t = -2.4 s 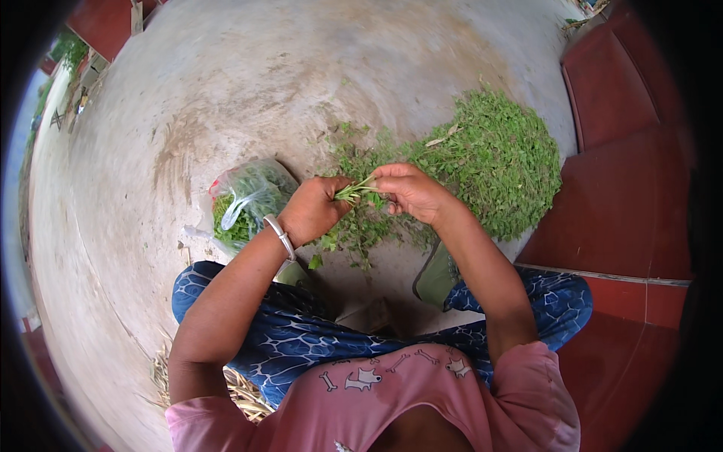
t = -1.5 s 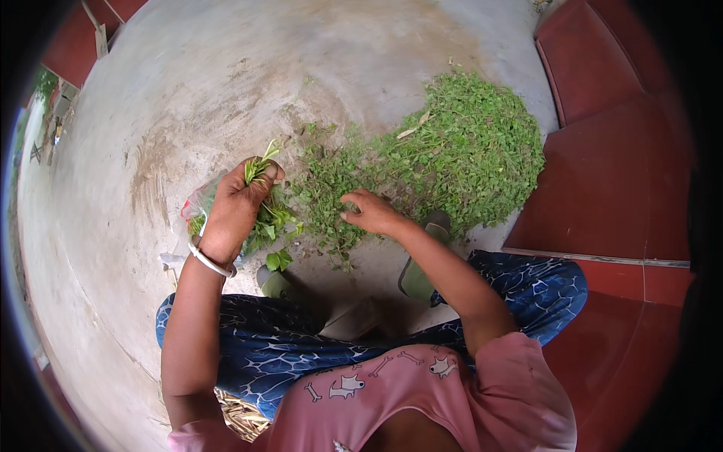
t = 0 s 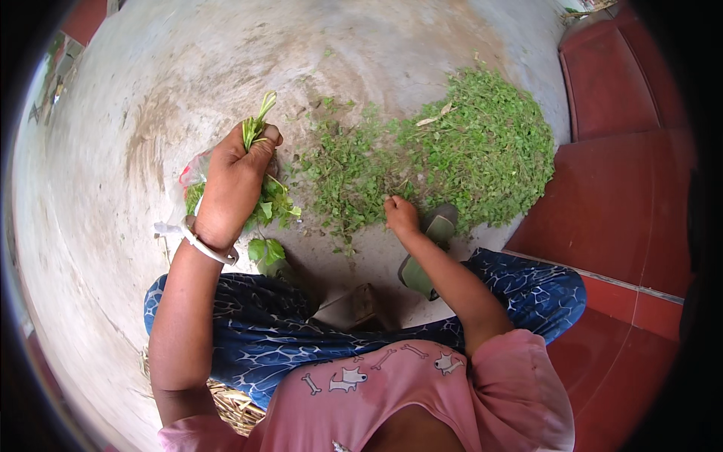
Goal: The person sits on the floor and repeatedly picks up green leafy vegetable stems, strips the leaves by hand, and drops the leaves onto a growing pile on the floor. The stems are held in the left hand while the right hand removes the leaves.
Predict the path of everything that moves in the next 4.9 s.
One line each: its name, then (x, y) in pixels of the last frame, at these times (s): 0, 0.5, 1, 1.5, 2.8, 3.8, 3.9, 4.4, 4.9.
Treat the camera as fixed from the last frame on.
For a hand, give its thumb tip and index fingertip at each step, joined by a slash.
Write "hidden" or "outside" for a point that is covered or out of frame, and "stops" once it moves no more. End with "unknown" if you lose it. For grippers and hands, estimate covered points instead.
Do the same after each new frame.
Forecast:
bunch of leafy green stems: (258, 172) (258, 174) (281, 186) (303, 194) (283, 178) (284, 176) (291, 178) (323, 198) (316, 195)
thin green sprig: hidden hidden hidden hidden hidden (397, 163) (387, 156) (353, 182) hidden
left hand: (273, 135)/(277, 143) (275, 136)/(273, 146) (307, 169)/(307, 170) (324, 189)/(322, 189) (299, 150)/(300, 160) (311, 163)/(303, 168) (317, 167)/(309, 171) (336, 197)/(343, 173) (331, 187)/(332, 181)
right hand: (383, 203)/(384, 203) (379, 197)/(384, 200) (370, 181)/(364, 187) (344, 166)/(336, 172) (376, 198)/(379, 193) (404, 170)/(407, 168) (396, 170)/(397, 169) (358, 191)/(355, 193) (346, 179)/(343, 178)

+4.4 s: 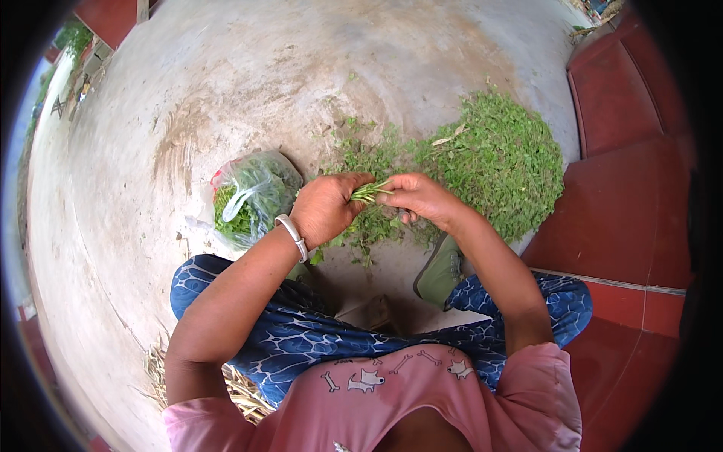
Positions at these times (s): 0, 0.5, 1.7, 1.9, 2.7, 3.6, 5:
bunch of leafy green stems: (350, 203) (345, 199) (312, 176) (305, 174) (298, 175) (295, 179) (295, 183)
left hand: (362, 202)/(369, 181) (358, 193)/(359, 188) (324, 134)/(331, 144) (314, 133)/(322, 143) (323, 142)/(315, 149) (319, 152)/(310, 154) (322, 155)/(310, 164)
right hand: (382, 198)/(379, 201) (373, 185)/(370, 185) (364, 200)/(359, 203) (377, 199)/(371, 201) (396, 209)/(405, 193) (373, 213)/(373, 194) (398, 200)/(405, 192)

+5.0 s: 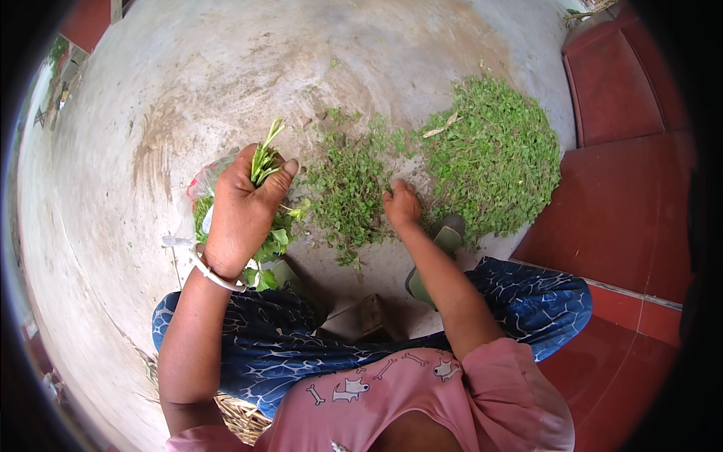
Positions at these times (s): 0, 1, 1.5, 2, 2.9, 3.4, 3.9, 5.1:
bunch of leafy green stems: (265, 201) (297, 202) (307, 202) (309, 202) (282, 194) (283, 195) (286, 202) (283, 203)
small leafy sprig: hidden (398, 163) (353, 163) (336, 193) hidden hidden hidden hidden
left hand: (294, 167)/(282, 176) (322, 175)/(317, 183) (327, 173)/(333, 180) (332, 174)/(334, 180) (299, 162)/(299, 165) (297, 167)/(299, 171) (300, 172)/(300, 173) (306, 179)/(294, 182)
right hand: (387, 194)/(395, 185) (401, 160)/(400, 159) (374, 164)/(374, 160) (339, 204)/(343, 188) (356, 188)/(358, 179) (413, 180)/(414, 163) (456, 150)/(460, 154) (409, 189)/(407, 183)

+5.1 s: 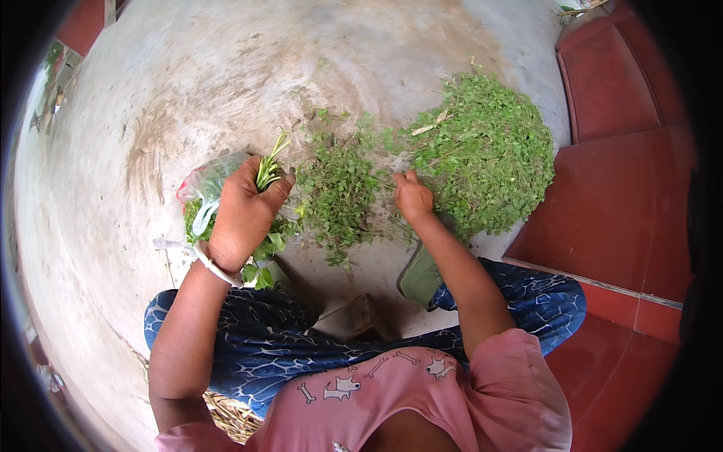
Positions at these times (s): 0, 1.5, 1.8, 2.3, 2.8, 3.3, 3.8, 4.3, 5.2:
bunch of leafy green stems: (268, 206) (297, 207) (296, 209) (307, 209) (298, 206) (288, 203) (295, 201) (315, 210) (316, 207)
leafy green sprig: hidden (371, 141) (346, 153) (337, 174) (322, 187) (343, 182) (377, 173) (362, 185) (353, 180)
left hand: (290, 180)/(279, 184) (319, 184)/(319, 185) (321, 189)/(323, 184) (327, 196)/(327, 190) (317, 178)/(320, 180) (312, 178)/(309, 186) (310, 188)/(307, 183) (344, 199)/(339, 180) (335, 195)/(329, 191)
right hand: (399, 188)/(397, 181) (390, 143)/(387, 146) (371, 148)/(365, 153) (356, 158)/(348, 160) (324, 192)/(325, 192) (357, 186)/(355, 180) (402, 171)/(390, 163) (385, 185)/(373, 180) (367, 184)/(367, 180)

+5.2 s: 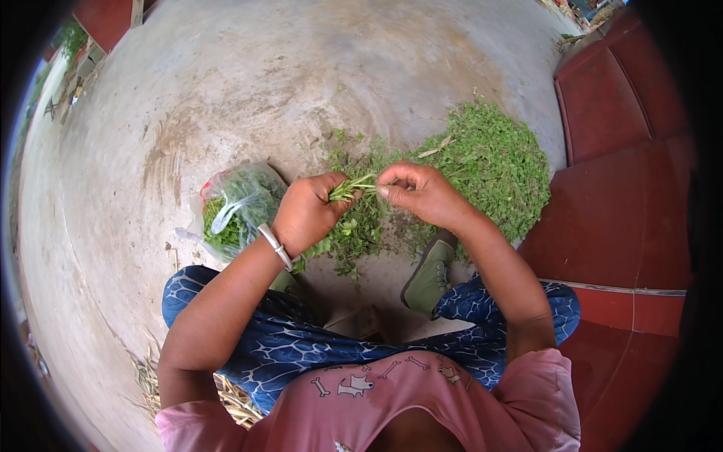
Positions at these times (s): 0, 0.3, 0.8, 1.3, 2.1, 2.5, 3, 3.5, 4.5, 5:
bunch of leafy green stems: (338, 208) (325, 216) (332, 204) (340, 211) (332, 204) (337, 214) (337, 209) (303, 178) (301, 191) (324, 207)
leafy green sprig: (371, 186) (378, 172) (368, 187) (370, 185) (370, 179) (360, 195) (358, 177) hidden hidden hidden
long-stemmed leafy sprig: hidden hidden hidden hidden hidden hidden hidden hidden (442, 190) (386, 205)
left hand: (356, 197)/(350, 194) (340, 214)/(334, 202) (358, 186)/(358, 185) (362, 201)/(362, 194) (347, 184)/(352, 185) (355, 189)/(365, 187) (349, 197)/(353, 201) (307, 149)/(312, 156) (324, 169)/(313, 175) (348, 194)/(343, 197)
right hand: (383, 190)/(382, 188) (402, 165)/(400, 169) (388, 180)/(386, 186) (377, 179)/(376, 186) (384, 176)/(381, 180) (377, 167)/(371, 171) (371, 168)/(366, 171) (374, 207)/(376, 196) (444, 179)/(445, 179) (391, 174)/(389, 173)

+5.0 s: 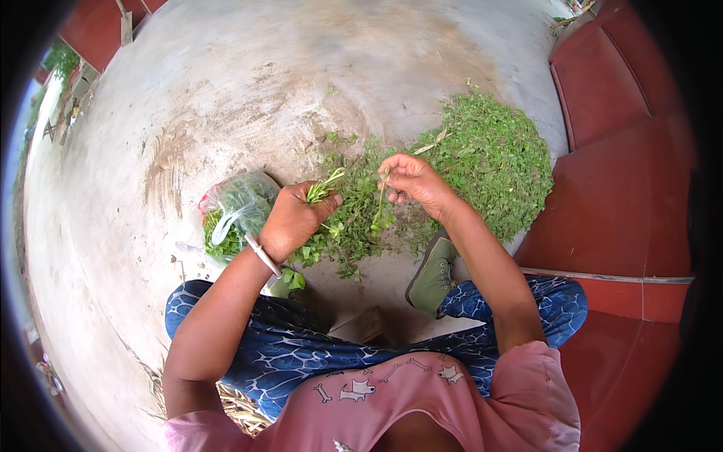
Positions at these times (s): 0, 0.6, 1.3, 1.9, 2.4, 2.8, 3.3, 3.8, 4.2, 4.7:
bunch of leafy green stems: (316, 215) (303, 211) (275, 205) (300, 199) (319, 212) (325, 215) (305, 204) (317, 213) (325, 216) (304, 204)
long-stemmed leafy sprig: (381, 207) (318, 193) hidden hidden hidden hidden hidden hidden hidden hidden
slender leafy sprig: hidden hidden hidden (436, 201) (366, 194) (346, 197) (371, 194) (362, 184) (361, 188) (367, 187)
left hand: (339, 200)/(336, 203) (326, 192)/(323, 192) (284, 173)/(287, 180) (317, 176)/(314, 185) (339, 197)/(335, 198) (338, 213)/(335, 206) (321, 183)/(317, 181) (344, 196)/(344, 195) (348, 209)/(346, 205) (325, 184)/(325, 184)
right hand: (384, 176)/(382, 174) (325, 179)/(324, 181) (450, 205)/(457, 198) (441, 199)/(446, 202) (388, 197)/(385, 199) (353, 203)/(352, 207) (375, 167)/(370, 164) (369, 156)/(366, 157) (361, 162)/(358, 163) (368, 156)/(363, 155)

